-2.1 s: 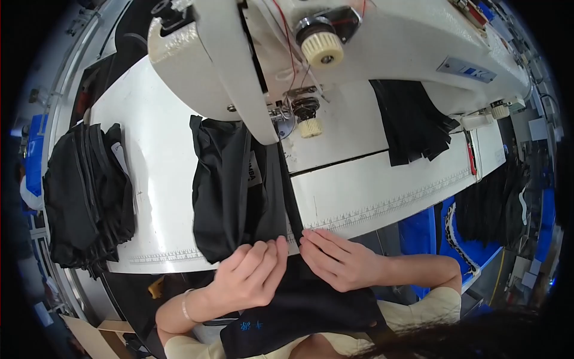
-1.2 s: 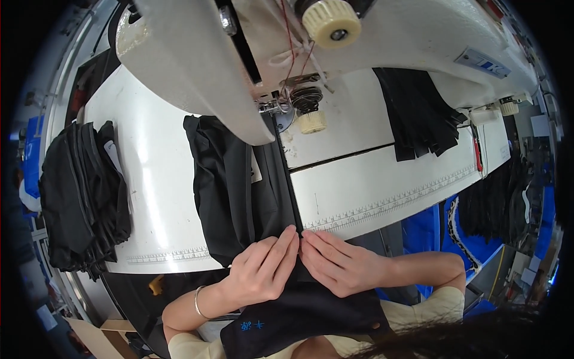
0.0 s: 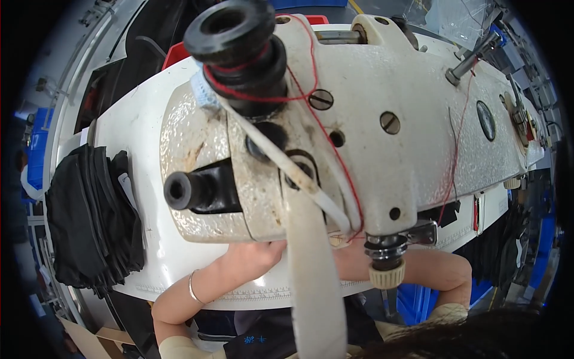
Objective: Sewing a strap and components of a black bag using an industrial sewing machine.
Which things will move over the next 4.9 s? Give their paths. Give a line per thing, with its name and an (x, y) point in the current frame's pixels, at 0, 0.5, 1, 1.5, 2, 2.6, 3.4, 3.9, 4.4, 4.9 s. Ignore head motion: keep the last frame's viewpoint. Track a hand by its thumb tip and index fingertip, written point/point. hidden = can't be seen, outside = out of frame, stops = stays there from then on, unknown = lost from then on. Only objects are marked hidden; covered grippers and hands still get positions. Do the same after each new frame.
black fabric pouch: hidden hidden hidden hidden (197, 161) (193, 220) (179, 232) (175, 192) (159, 202) (195, 183)
black zipper strap: hidden (333, 280) (333, 282) (333, 281) (337, 271) (285, 257) (279, 253) (279, 255) (281, 264) (299, 250)
left hand: (271, 237)/(283, 223) (273, 223)/(279, 216) (271, 230)/(281, 214) (271, 230)/(280, 218) (251, 209)/(257, 196) (236, 240)/(231, 220) (263, 233)/(266, 214) (265, 182)/(268, 157) (266, 189)/(268, 166) (184, 238)/(184, 223)
right hand: (320, 256)/(318, 248) (327, 243)/(329, 240) (316, 246)/(323, 240) (310, 236)/(323, 231) (313, 225)/(298, 216) (267, 219)/(269, 222) (300, 265)/(275, 259) (303, 227)/(296, 217) (318, 234)/(299, 215) (308, 330)/(291, 325)

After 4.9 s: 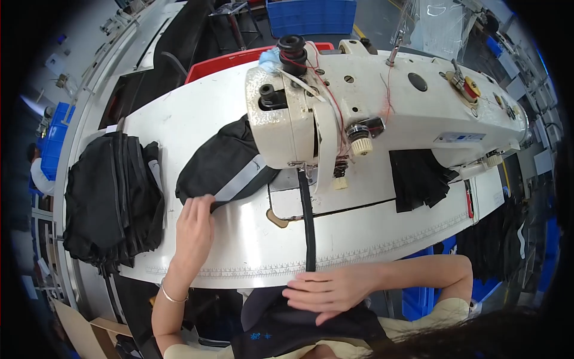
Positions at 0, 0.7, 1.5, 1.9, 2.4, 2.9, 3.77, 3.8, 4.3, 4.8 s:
black fabric pouch: (224, 168) (232, 186) (235, 188) (236, 201) (222, 195) (204, 219) (211, 220) (210, 221) (208, 222) (221, 217)
black zipper strap: (309, 229) (313, 249) (311, 250) (307, 200) (306, 247) (306, 242) (306, 235) (306, 235) (304, 238) (305, 241)
left hand: (207, 216)/(211, 200) (196, 196)/(218, 183) (243, 216)/(243, 204) (281, 221)/(283, 205) (280, 202)/(288, 184) (276, 219)/(286, 202) (276, 214)/(290, 197) (277, 214)/(290, 198) (281, 199)/(279, 190) (293, 218)/(297, 206)
right hand: (315, 309)/(299, 301) (263, 199)/(261, 185) (286, 209)/(275, 200) (285, 260)/(279, 231) (317, 242)/(305, 212) (317, 227)/(314, 225) (329, 233)/(332, 225) (330, 233)/(332, 225) (327, 230)/(331, 224) (324, 222)/(321, 216)

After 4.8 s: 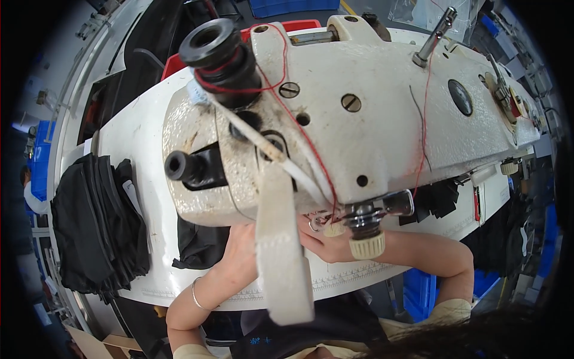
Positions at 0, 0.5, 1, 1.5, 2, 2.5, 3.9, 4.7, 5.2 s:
black fabric pouch: (201, 244) (206, 243) (191, 237) (194, 230) (197, 219) (196, 208) (208, 248) (259, 240) (243, 232)
black zipper strap: (295, 264) (296, 270) (293, 268) (289, 265) (292, 258) (293, 255) hidden (304, 261) (303, 250)
left hand: (280, 236)/(284, 222) (276, 237)/(286, 218) (272, 229)/(283, 209) (270, 233)/(286, 214) (270, 222)/(281, 208) (258, 231)/(264, 214) (279, 231)/(288, 217) (283, 297)/(289, 292) (262, 291)/(276, 280)
right hand: (316, 236)/(312, 231) (319, 246)/(305, 230) (317, 237)/(302, 228) (307, 234)/(295, 225) (310, 229)/(298, 221) (332, 218)/(326, 208) (318, 244)/(309, 230) (326, 284)/(316, 277) (328, 285)/(319, 278)

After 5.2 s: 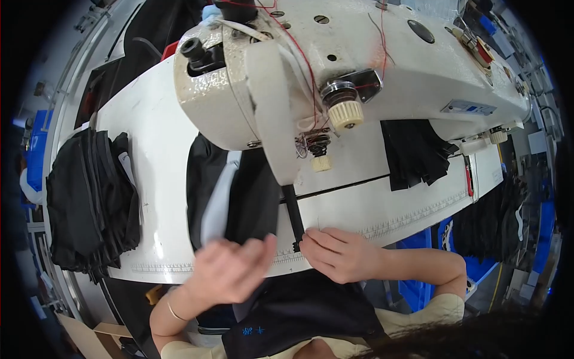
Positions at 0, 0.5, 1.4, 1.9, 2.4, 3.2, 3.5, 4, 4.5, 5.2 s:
black fabric pouch: (233, 193) (245, 223) (218, 213) hidden hidden (214, 202) (214, 196) (200, 134) (221, 194) (456, 224)
left hand: (251, 258)/(265, 243) (285, 262)/(294, 244) (271, 214)/(280, 200) (267, 213)/(274, 195) (266, 216)/(273, 196) (268, 218)/(276, 198) (264, 205)/(276, 188) (259, 178)/(270, 164) (265, 263)/(256, 258) (292, 252)/(305, 232)
right hand: (320, 256)/(311, 247) (323, 259)/(313, 248) (315, 221)/(306, 208) (312, 211)/(313, 205) (316, 204)/(310, 193) (315, 164)/(316, 176) (310, 192)/(316, 190) (312, 186)/(313, 185) (303, 186)/(283, 214) (438, 259)/(453, 239)

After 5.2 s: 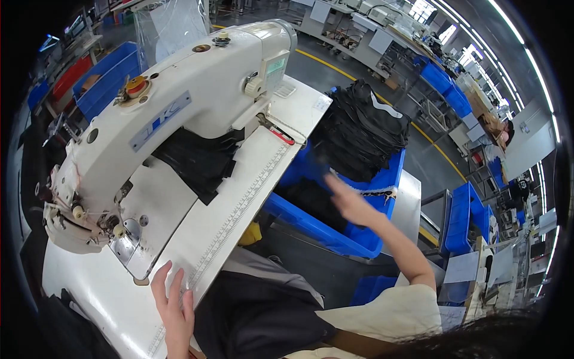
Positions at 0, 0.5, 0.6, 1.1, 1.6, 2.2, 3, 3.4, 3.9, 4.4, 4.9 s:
black fabric pouch: hidden hidden hidden hidden hidden (70, 336) (128, 329) (127, 320) (144, 291) (137, 288) (120, 298)
left hand: (186, 296)/(179, 276) (179, 295)/(176, 281) (169, 310)/(171, 302) outside outside unknown
right hand: (328, 206)/(326, 180) (301, 210)/(298, 203) (299, 192)/(306, 199) outside unknown

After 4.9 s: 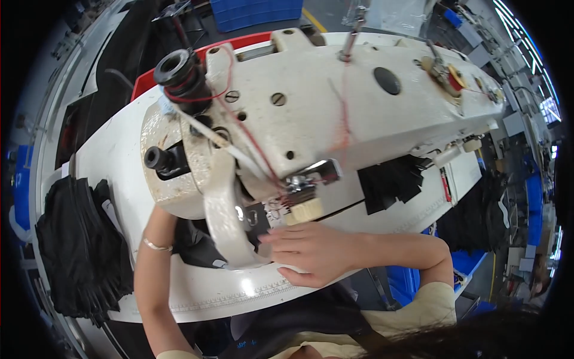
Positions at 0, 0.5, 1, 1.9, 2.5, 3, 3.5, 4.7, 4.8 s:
black fabric pouch: (202, 244) (225, 223) (225, 223) (225, 223) (225, 223) (225, 223) (200, 203) hidden hidden
black zipper strap: hidden (352, 153) (346, 298) (292, 329) (287, 303) (298, 336) (289, 270) hidden hidden
left hand: (220, 149)/(226, 136) (234, 283)/(239, 276) (324, 303)/(323, 273) (282, 328)/(274, 321) (163, 307)/(162, 300) (289, 341)/(288, 339) (241, 247)/(239, 230) (245, 241)/(255, 221) (246, 242)/(256, 222)
right hand: (288, 264)/(281, 254) (375, 154)/(366, 137) (348, 301)/(327, 301) (297, 333)/(291, 326) (417, 255)/(406, 257) (302, 344)/(294, 331) (302, 272)/(284, 258) (299, 249)/(298, 245) (299, 249)/(297, 244)

